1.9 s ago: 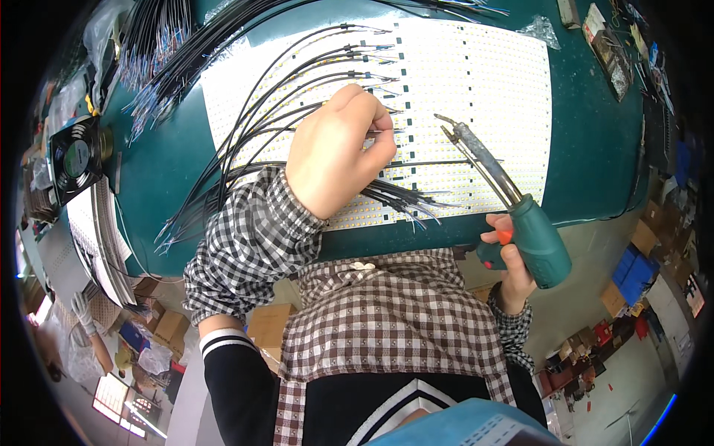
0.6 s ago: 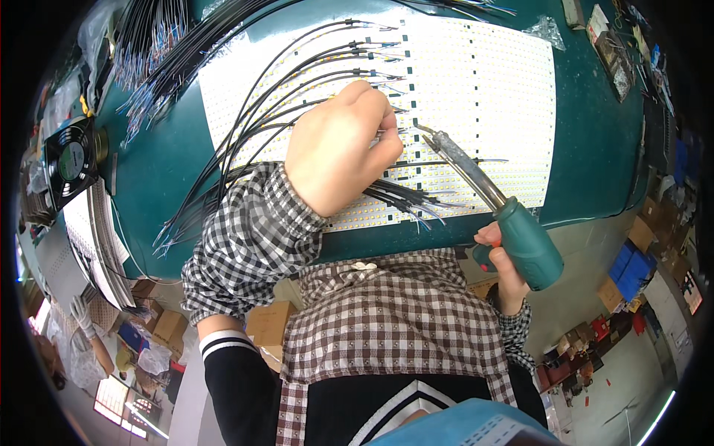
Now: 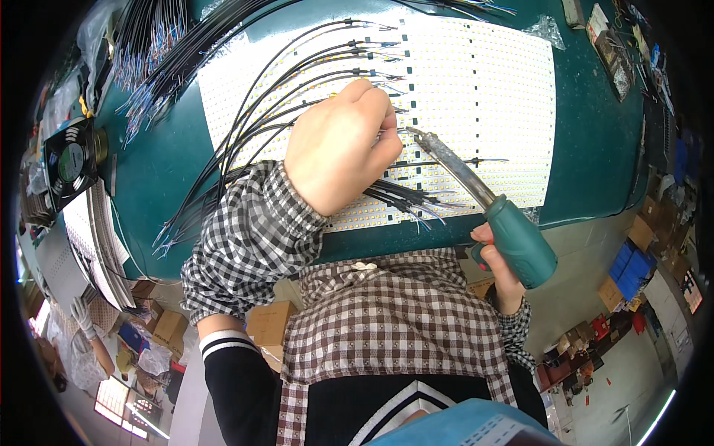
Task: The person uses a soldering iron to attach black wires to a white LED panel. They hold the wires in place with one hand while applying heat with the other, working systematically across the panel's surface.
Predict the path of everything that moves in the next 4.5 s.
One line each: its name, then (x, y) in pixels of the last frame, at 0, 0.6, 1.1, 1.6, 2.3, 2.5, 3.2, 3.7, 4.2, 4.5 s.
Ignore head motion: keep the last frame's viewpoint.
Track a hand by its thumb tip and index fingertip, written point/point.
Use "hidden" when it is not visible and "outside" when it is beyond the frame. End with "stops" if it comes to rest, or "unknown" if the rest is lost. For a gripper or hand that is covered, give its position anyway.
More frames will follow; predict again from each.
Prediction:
green-handled soldering iron: (489, 198) (496, 198) (506, 196) (501, 199) (490, 198) stops
right hand: (468, 250)/(494, 206) (472, 250)/(500, 206) (500, 240)/(499, 209) (486, 247)/(500, 210) (469, 249)/(494, 205) unknown

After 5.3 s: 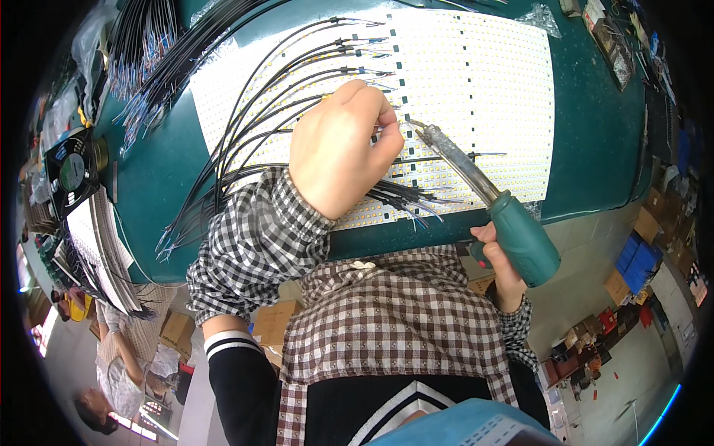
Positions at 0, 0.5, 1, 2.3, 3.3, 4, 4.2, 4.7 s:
green-handled soldering iron: (493, 194) (498, 194) (510, 191) (544, 185) (517, 192) (504, 195) (501, 196) (491, 196)
black wire: (398, 161) (398, 161) (398, 161) (398, 161) (355, 131) (358, 135) stops
left hand: (387, 126)/(379, 123) (386, 127)/(378, 124) (386, 128)/(378, 123) (336, 154)/(341, 147) (373, 130)/(369, 128) stops
right hand: (469, 246)/(496, 203) (488, 240)/(488, 228) (496, 239)/(494, 226) (529, 235)/(522, 216) (505, 242)/(500, 208) (495, 242)/(491, 214) (485, 244)/(494, 211) (480, 243)/(483, 225)

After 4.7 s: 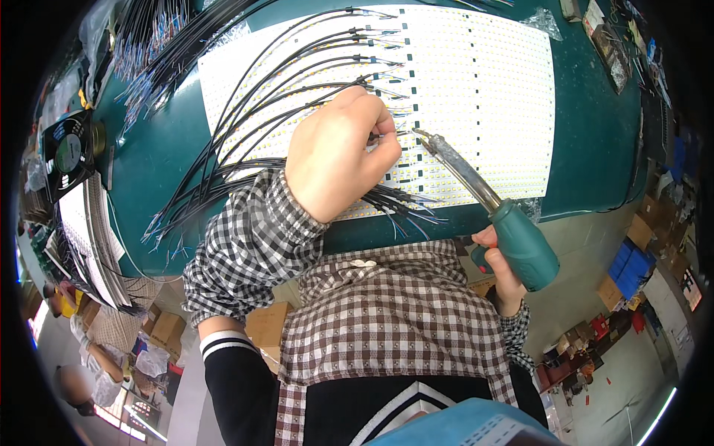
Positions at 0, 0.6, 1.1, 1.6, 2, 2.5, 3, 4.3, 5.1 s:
green-handled soldering iron: (495, 203) (489, 202) (497, 202) (507, 204) (497, 205) (491, 203) (494, 204) (518, 200) (509, 203)
black wire: (373, 138) (372, 138) (372, 138) (374, 132) (377, 134) (378, 135) hidden (288, 133) (288, 133)
right hand: (484, 249)/(487, 232) (475, 249)/(488, 221) (486, 248)/(489, 230) (496, 246)/(495, 215) (470, 254)/(495, 214) (483, 248)/(482, 233) (476, 251)/(487, 224) (506, 245)/(500, 228) (501, 248)/(495, 220)

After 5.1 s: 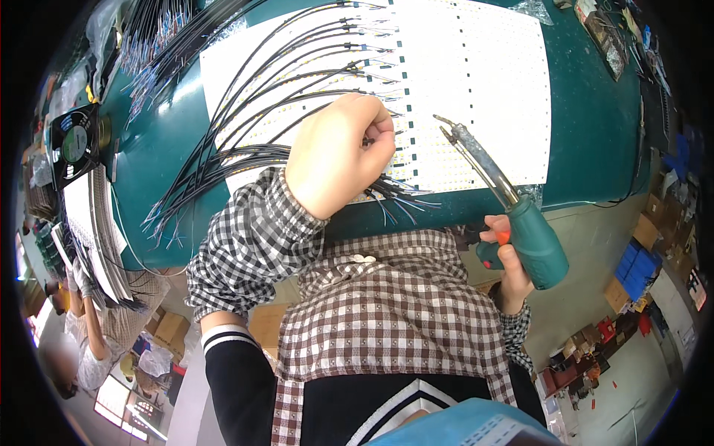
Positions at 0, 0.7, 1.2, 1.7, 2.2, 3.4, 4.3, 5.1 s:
green-handled soldering iron: (511, 200) (493, 205) (486, 202) (495, 202) (504, 200) (488, 201) (500, 203) (507, 202)
black wire: (281, 146) (284, 146) (284, 147) (283, 146) (287, 146) (288, 146) (287, 146) (288, 133)
left hand: (384, 137)/(379, 136) (381, 135)/(380, 132) (381, 135)/(379, 131) (383, 137)/(381, 132) (392, 135)/(390, 128) (390, 133)/(385, 130) (388, 134)/(385, 126) (386, 157)/(385, 150)
right hand: (502, 245)/(497, 217) (471, 256)/(495, 212) (465, 254)/(490, 213) (472, 253)/(497, 211) (479, 249)/(504, 205) (465, 252)/(488, 211) (472, 251)/(495, 213) (498, 247)/(496, 215)

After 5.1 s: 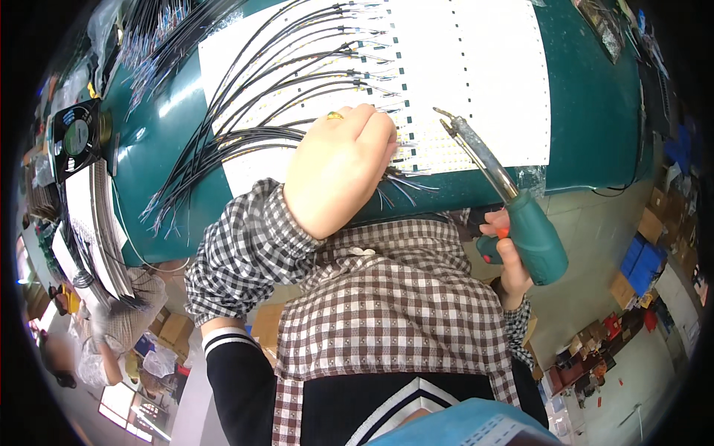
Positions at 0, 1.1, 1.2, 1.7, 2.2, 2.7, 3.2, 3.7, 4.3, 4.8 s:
green-handled soldering iron: (511, 194) (502, 201) (497, 203) (486, 202) (490, 202) (500, 200) (495, 203) (489, 202) (492, 203) (499, 202)
left hand: (385, 148)/(384, 141) (383, 137)/(378, 129) (384, 138)/(378, 129) (382, 135)/(379, 131) (382, 135)/(379, 131) (388, 133)/(383, 127) (389, 130)/(385, 126) (389, 131)/(385, 126) (388, 130)/(385, 125) (391, 138)/(391, 128)
right hand: (502, 240)/(499, 207) (479, 249)/(502, 206) (473, 253)/(497, 209) (466, 251)/(488, 210) (466, 251)/(491, 210) (474, 247)/(499, 205) (470, 251)/(494, 210) (467, 252)/(491, 210) (467, 251)/(492, 211) (476, 251)/(499, 209)

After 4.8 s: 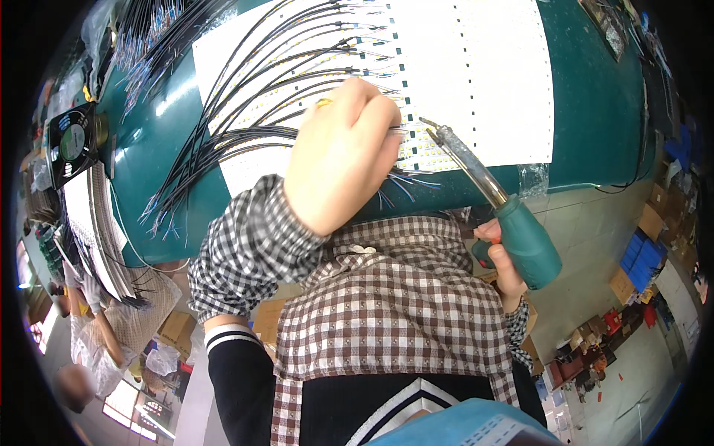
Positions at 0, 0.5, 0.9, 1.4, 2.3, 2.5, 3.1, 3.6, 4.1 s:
green-handled soldering iron: (501, 198) (511, 200) (510, 201) (509, 203) (507, 207) (507, 207) (505, 209) (493, 212) (494, 210)
black wire: hidden hidden (281, 130) (282, 127) (292, 119) (292, 119) stops
left hand: (390, 134)/(390, 124) (375, 164)/(374, 157) (378, 154)/(380, 147) (374, 145)/(375, 138) (382, 141)/(377, 139) (383, 141)/(377, 140) (383, 140)/(376, 132) (386, 138)/(377, 132) (385, 144)/(381, 139)
right hand: (477, 248)/(501, 205) (502, 246)/(496, 222) (500, 247)/(495, 221) (499, 248)/(496, 218) (481, 253)/(508, 209) (481, 252)/(506, 210) (479, 255)/(505, 210) (465, 260)/(493, 217) (467, 257)/(494, 214)

